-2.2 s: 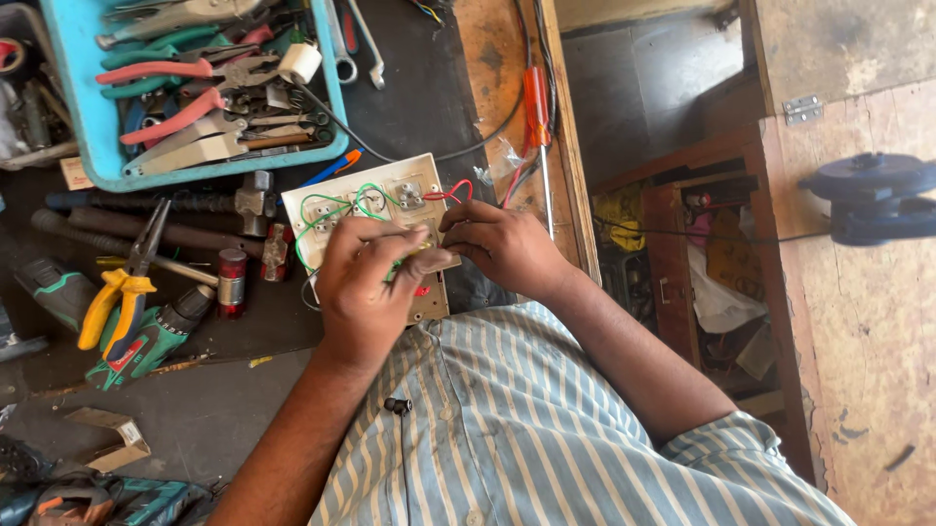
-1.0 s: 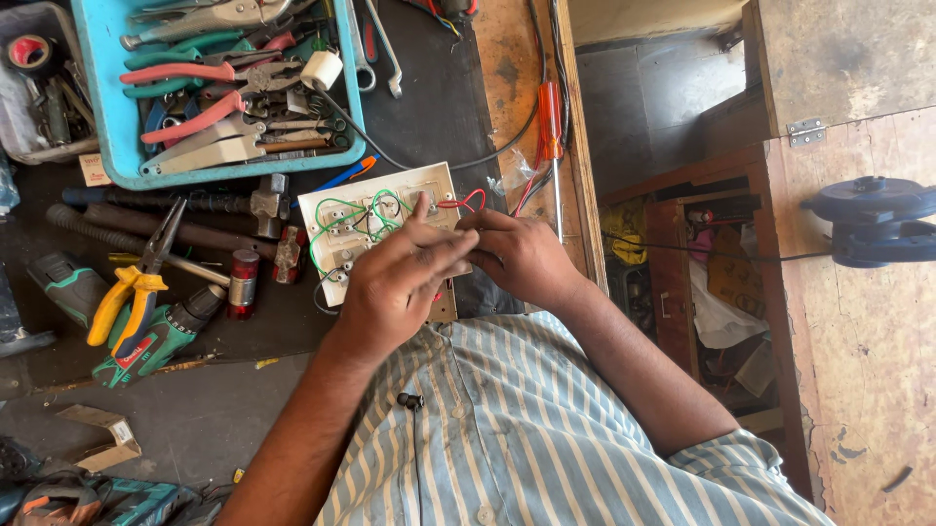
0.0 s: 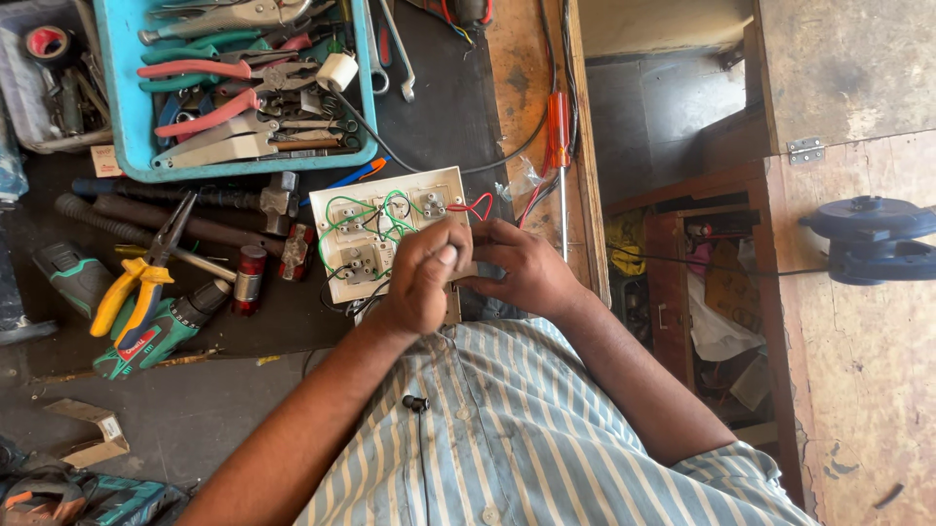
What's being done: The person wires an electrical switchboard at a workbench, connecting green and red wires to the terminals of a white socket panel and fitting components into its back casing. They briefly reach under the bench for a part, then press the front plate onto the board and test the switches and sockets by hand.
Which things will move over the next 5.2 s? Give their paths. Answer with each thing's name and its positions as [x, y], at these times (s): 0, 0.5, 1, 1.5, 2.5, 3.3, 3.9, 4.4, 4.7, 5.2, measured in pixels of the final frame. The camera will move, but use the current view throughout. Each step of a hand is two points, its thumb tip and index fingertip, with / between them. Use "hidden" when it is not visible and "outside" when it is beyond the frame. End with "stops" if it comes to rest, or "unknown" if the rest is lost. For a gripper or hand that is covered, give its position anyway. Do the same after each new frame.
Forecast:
left hand: [445, 251]/[454, 265] [429, 228]/[441, 253] [421, 278]/[421, 271] [410, 256]/[413, 245] [405, 277]/[413, 263] [426, 271]/[412, 254] [431, 264]/[419, 251] [430, 260]/[417, 251] [429, 259]/[426, 248] [423, 279]/[413, 266]
right hand: [468, 284]/[464, 253] [473, 285]/[465, 254] [456, 282]/[458, 268] [448, 267]/[441, 259] [449, 289]/[447, 246] [463, 261]/[461, 245] [460, 259]/[460, 242] [461, 258]/[462, 240] [461, 261]/[463, 247] [458, 264]/[462, 250]

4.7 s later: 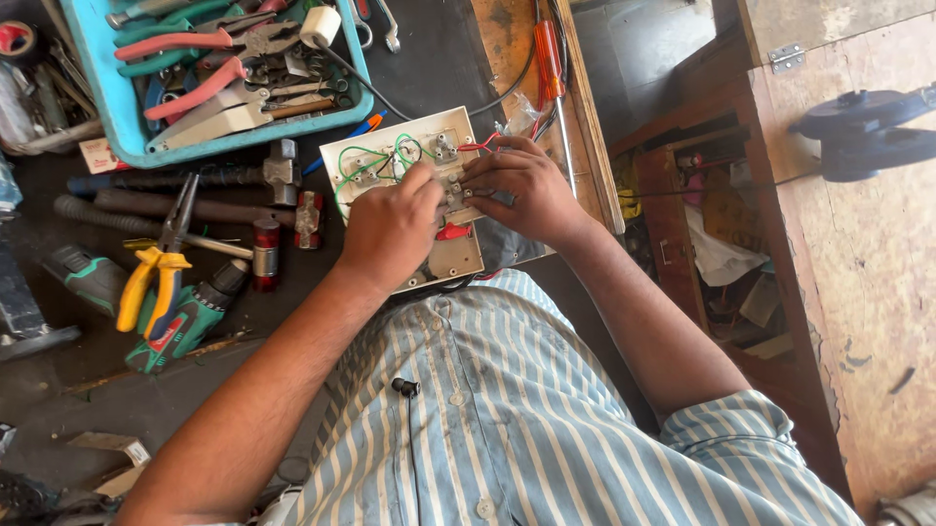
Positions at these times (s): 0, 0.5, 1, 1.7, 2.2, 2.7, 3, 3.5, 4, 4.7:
small yellow screwdriver: hidden hidden hidden hidden [408, 189] [434, 163] [437, 176] hidden hidden hidden
left hand: [437, 207]/[433, 195] [434, 229]/[422, 217] [435, 217]/[430, 221] [431, 218]/[424, 225] [449, 200]/[430, 164] [441, 177]/[449, 129] [446, 188]/[449, 134] [459, 202]/[489, 169] [485, 227]/[492, 179] [476, 210]/[477, 164]
right hand: [469, 205]/[469, 189] [467, 207]/[469, 192] [474, 212]/[470, 192] [468, 207]/[469, 190] [469, 207]/[467, 190] [467, 208]/[466, 191] [467, 209]/[467, 192] [470, 208]/[468, 180] [458, 208]/[454, 192] [446, 213]/[460, 185]

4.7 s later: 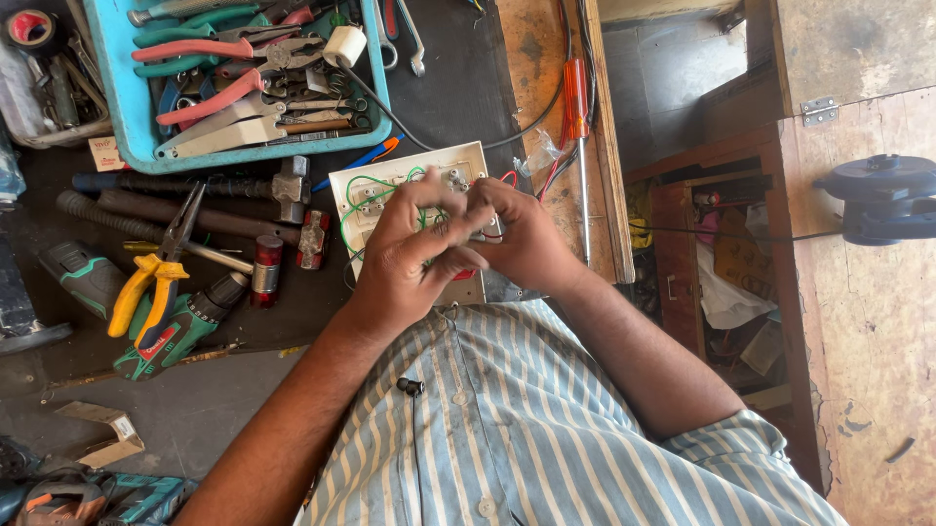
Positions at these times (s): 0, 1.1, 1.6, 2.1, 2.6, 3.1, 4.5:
white socket panel with attached wiring: [414, 213] [415, 211] [417, 214] [416, 213] [417, 213] [417, 213] [421, 260]
small yellow screwdriver: hidden hidden [464, 230] [449, 241] [333, 232] [276, 198] [267, 204]
left hand: [482, 257]/[488, 218] [486, 248]/[494, 220] [470, 232]/[490, 226] [446, 239]/[446, 254] [350, 229]/[360, 222] [332, 215]/[324, 194] [427, 327]/[405, 218]
right hand: [452, 248]/[469, 222] [466, 250]/[458, 228] [486, 272]/[496, 165] [487, 271]/[490, 173] [504, 250]/[537, 166] [518, 217]/[526, 173] [459, 259]/[447, 244]

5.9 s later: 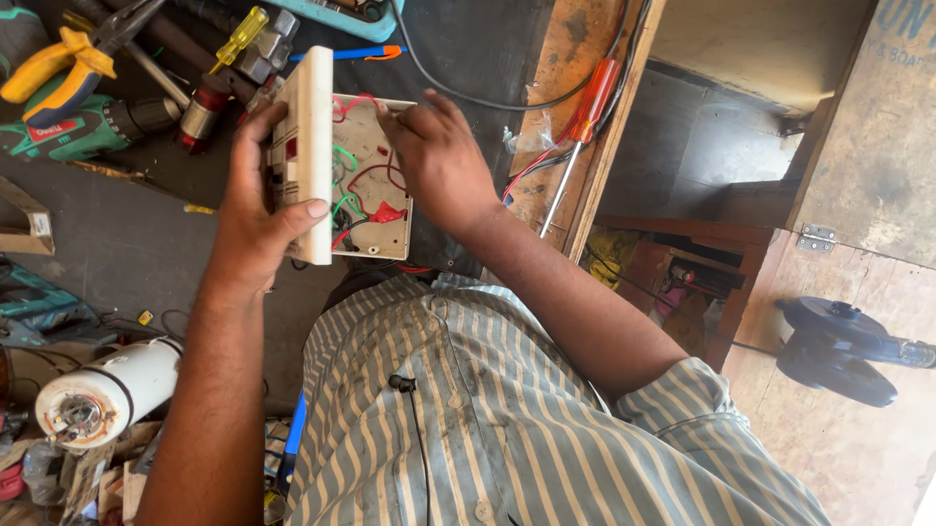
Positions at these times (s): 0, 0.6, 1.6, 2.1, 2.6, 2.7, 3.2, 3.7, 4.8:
white socket panel with attached wiring: [303, 156] [333, 168] [343, 162] [329, 160] [357, 158] [357, 152] [381, 171] [369, 174] [369, 177]
white switchboard back casing: [355, 178] [365, 177] [358, 240] [365, 238] [367, 243] [359, 242] [345, 169] [336, 170] [344, 176]
left hand: [319, 206]/[283, 106] [390, 220]/[314, 127] [338, 277]/[313, 262] [342, 251]/[329, 224] [347, 250]/[291, 172] [346, 241]/[297, 158] [337, 212]/[322, 162] [344, 294]/[330, 187] [351, 264]/[310, 156]
right hand: [400, 149]/[380, 112] [405, 151]/[384, 104] [386, 259]/[296, 122] [372, 248]/[315, 77] [387, 253]/[336, 94] [394, 249]/[352, 94] [383, 271]/[380, 124] [381, 276]/[360, 138] [397, 285]/[388, 152]

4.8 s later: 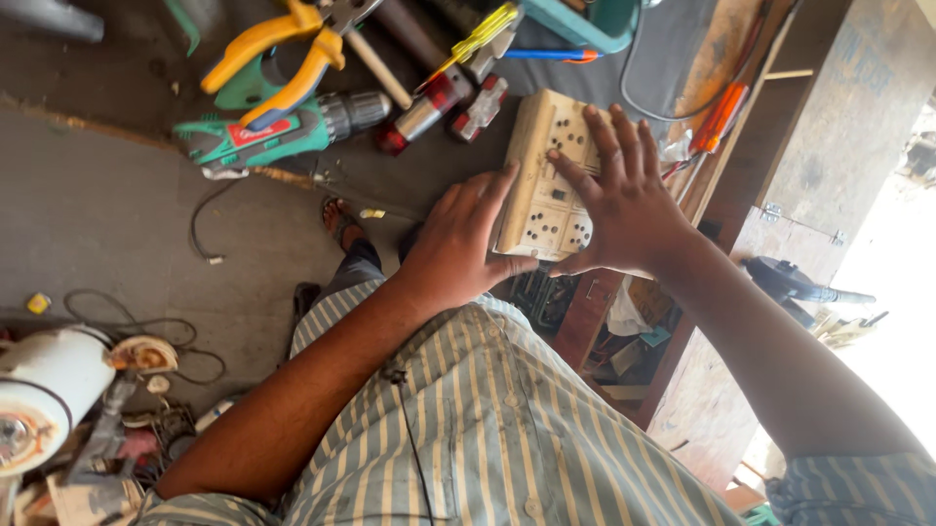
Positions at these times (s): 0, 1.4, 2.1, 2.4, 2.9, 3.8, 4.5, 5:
white socket panel with attached wiring: [570, 184] [539, 160] [537, 172] [515, 170] [530, 192] [539, 194] [522, 194] [543, 198]
white switchboard back casing: [519, 175] [580, 192] [576, 183] [561, 170] [543, 223] [541, 203] [523, 201] [544, 203]
left hand: [531, 262]/[511, 160] [563, 175]/[580, 73] [487, 251]/[583, 116] [542, 148]/[541, 85] [534, 198]/[560, 87] [545, 169]/[556, 95] [517, 162]/[516, 113] [557, 158]/[560, 121]
right hand: [551, 276]/[551, 150] [510, 245]/[615, 173] [534, 265]/[546, 239] [505, 274]/[524, 225] [548, 293]/[589, 250] [551, 271]/[550, 227] [546, 272]/[539, 237] [537, 272]/[523, 250]

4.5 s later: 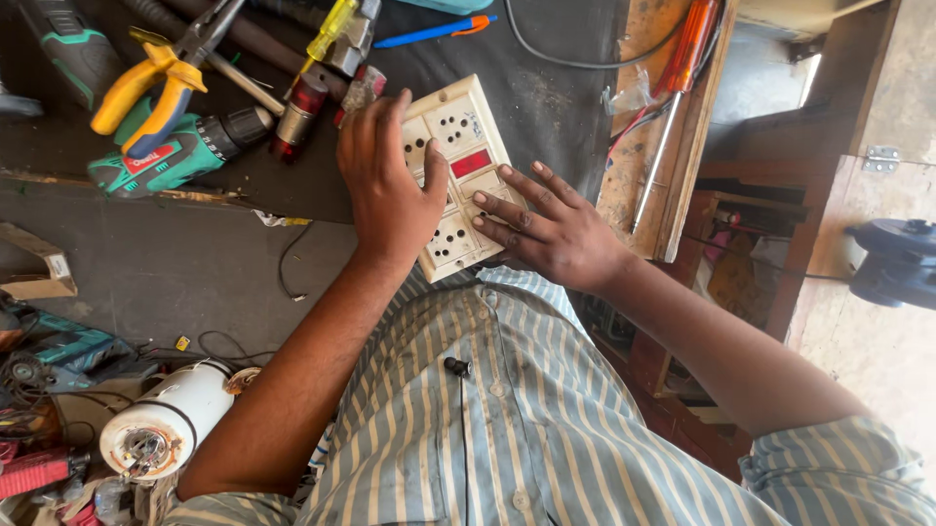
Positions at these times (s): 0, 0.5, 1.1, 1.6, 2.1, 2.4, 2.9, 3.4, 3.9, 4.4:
white socket panel with attached wiring: [446, 180] [464, 179] [489, 149] [488, 159] [484, 164] [480, 167] [480, 167] [483, 165] [479, 167] [476, 168]
white switchboard back casing: [449, 187] [465, 184] [488, 156] [486, 165] [488, 169] [485, 172] [485, 173] [486, 169] [482, 172] [476, 172]
left hand: [435, 148]/[406, 96] [454, 131]/[440, 91] [508, 96]/[487, 49] [492, 121]/[480, 61] [490, 130]/[481, 68] [479, 132]/[477, 72] [480, 133]/[474, 76] [482, 122]/[480, 73] [484, 132]/[481, 75] [480, 134]/[484, 73]
right hand: [506, 262]/[476, 222] [493, 263]/[467, 240] [466, 244]/[470, 208] [471, 252]/[466, 224] [457, 254]/[461, 227] [444, 268]/[453, 235] [446, 258]/[466, 223] [447, 259]/[472, 222] [438, 265]/[466, 222] [439, 265]/[459, 226]

